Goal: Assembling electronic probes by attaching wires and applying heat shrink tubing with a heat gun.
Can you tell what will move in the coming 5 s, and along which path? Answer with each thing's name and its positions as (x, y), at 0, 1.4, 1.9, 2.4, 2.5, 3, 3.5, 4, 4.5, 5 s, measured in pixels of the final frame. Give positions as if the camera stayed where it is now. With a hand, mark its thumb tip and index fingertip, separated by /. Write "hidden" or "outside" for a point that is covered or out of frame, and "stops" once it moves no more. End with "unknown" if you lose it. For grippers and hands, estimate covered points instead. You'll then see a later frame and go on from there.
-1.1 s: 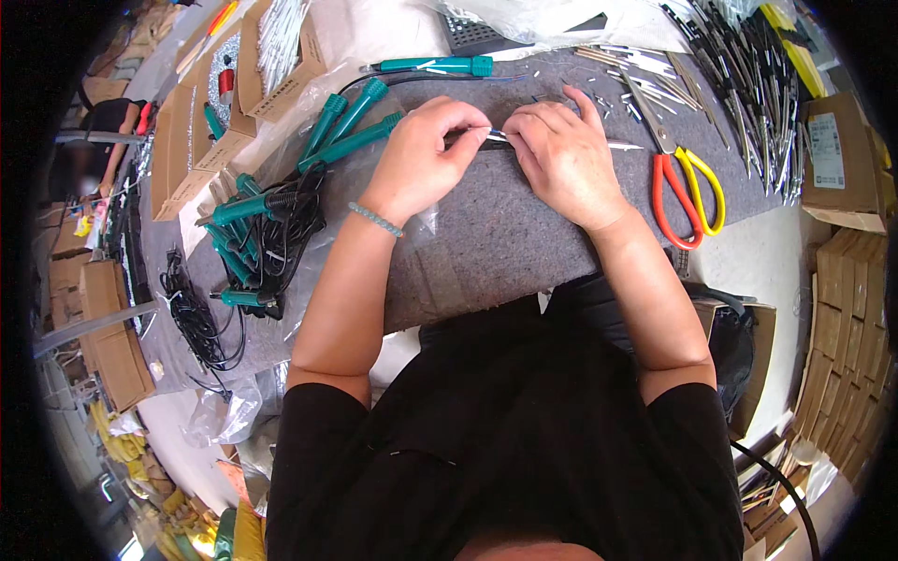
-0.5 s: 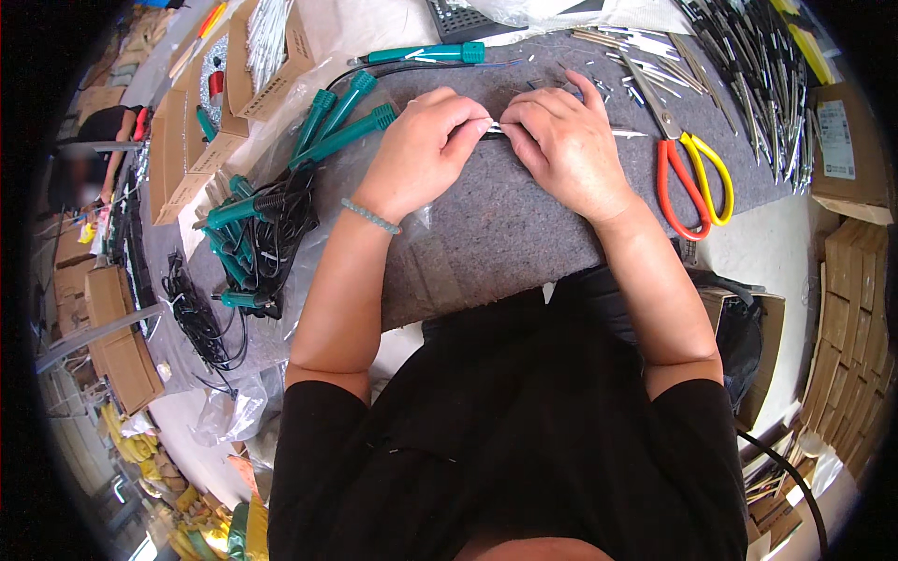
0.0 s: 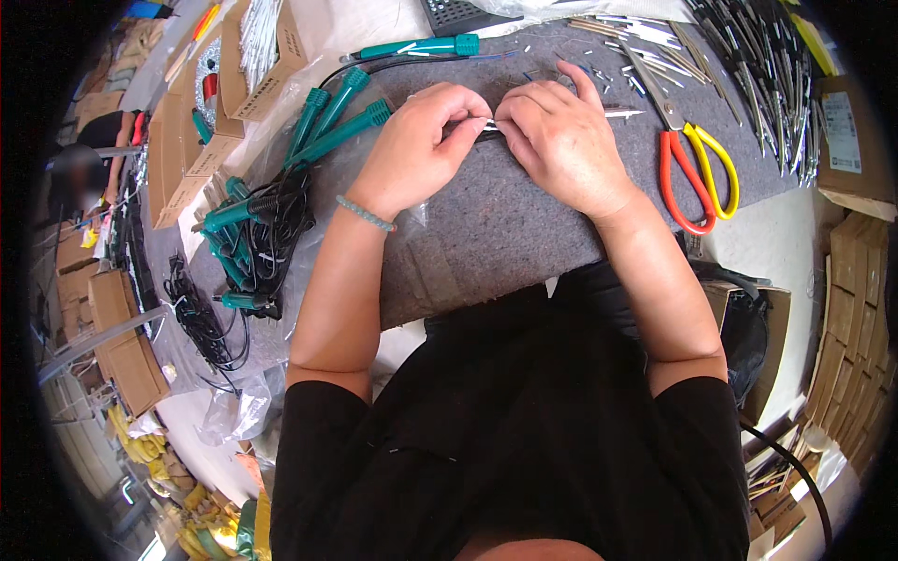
scissors with orange and yellow handles: (676, 132) (694, 140) (635, 236) (605, 213) (594, 204) (586, 189) (683, 127) stops
metal heating element with white leads: (568, 121) (572, 107) (575, 104) (575, 97) (574, 97) (574, 97) (573, 97) (578, 113) (587, 120) (588, 119)
left hand: (481, 124)/(480, 118) (491, 142)/(479, 147) (498, 137)/(492, 133) (491, 125)/(492, 122) (492, 124)/(493, 121) (493, 129)/(489, 125) (493, 125)/(487, 123) (466, 126)/(470, 124) (482, 123)/(481, 118) (482, 118)/(475, 110)
right hand: (507, 129)/(508, 119) (705, 189)/(713, 170) (606, 288)/(660, 240) (576, 269)/(640, 213) (567, 262)/(631, 209) (562, 244)/(620, 206) (691, 156)/(716, 134) (522, 136)/(522, 109) (540, 123)/(530, 100) (534, 118)/(527, 96)

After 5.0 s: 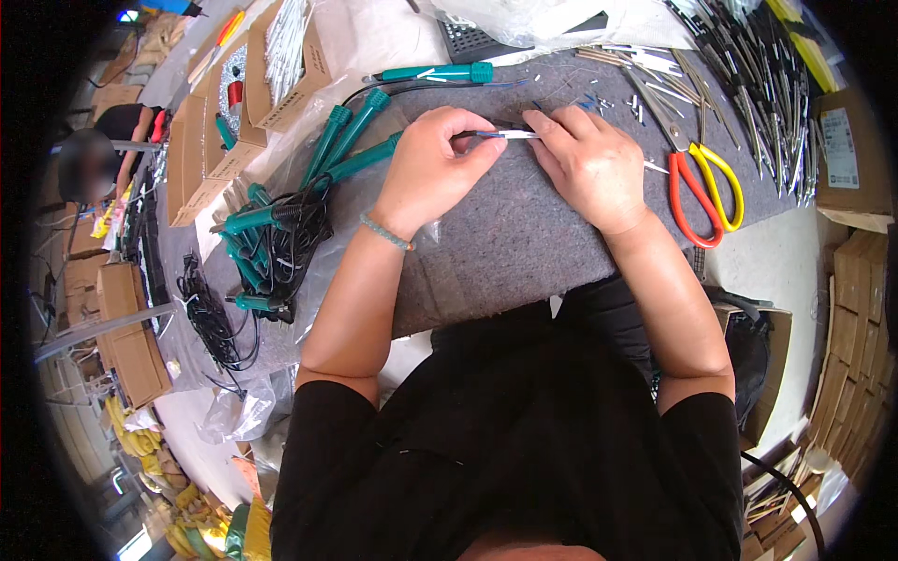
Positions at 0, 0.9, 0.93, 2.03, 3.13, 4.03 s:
teal handle with black cord: (362, 160) (355, 151) (355, 152) (353, 174) (367, 162) (472, 143)
left hand: (493, 143)/(487, 135) (493, 130)/(486, 127) (494, 129)/(486, 127) (482, 158)/(497, 146) (408, 163)/(398, 140) (508, 162)/(501, 134)
right hand: (541, 145)/(536, 123) (520, 141)/(517, 125) (520, 142)/(516, 125) (526, 165)/(521, 149) (523, 140)/(528, 136) (567, 151)/(566, 127)

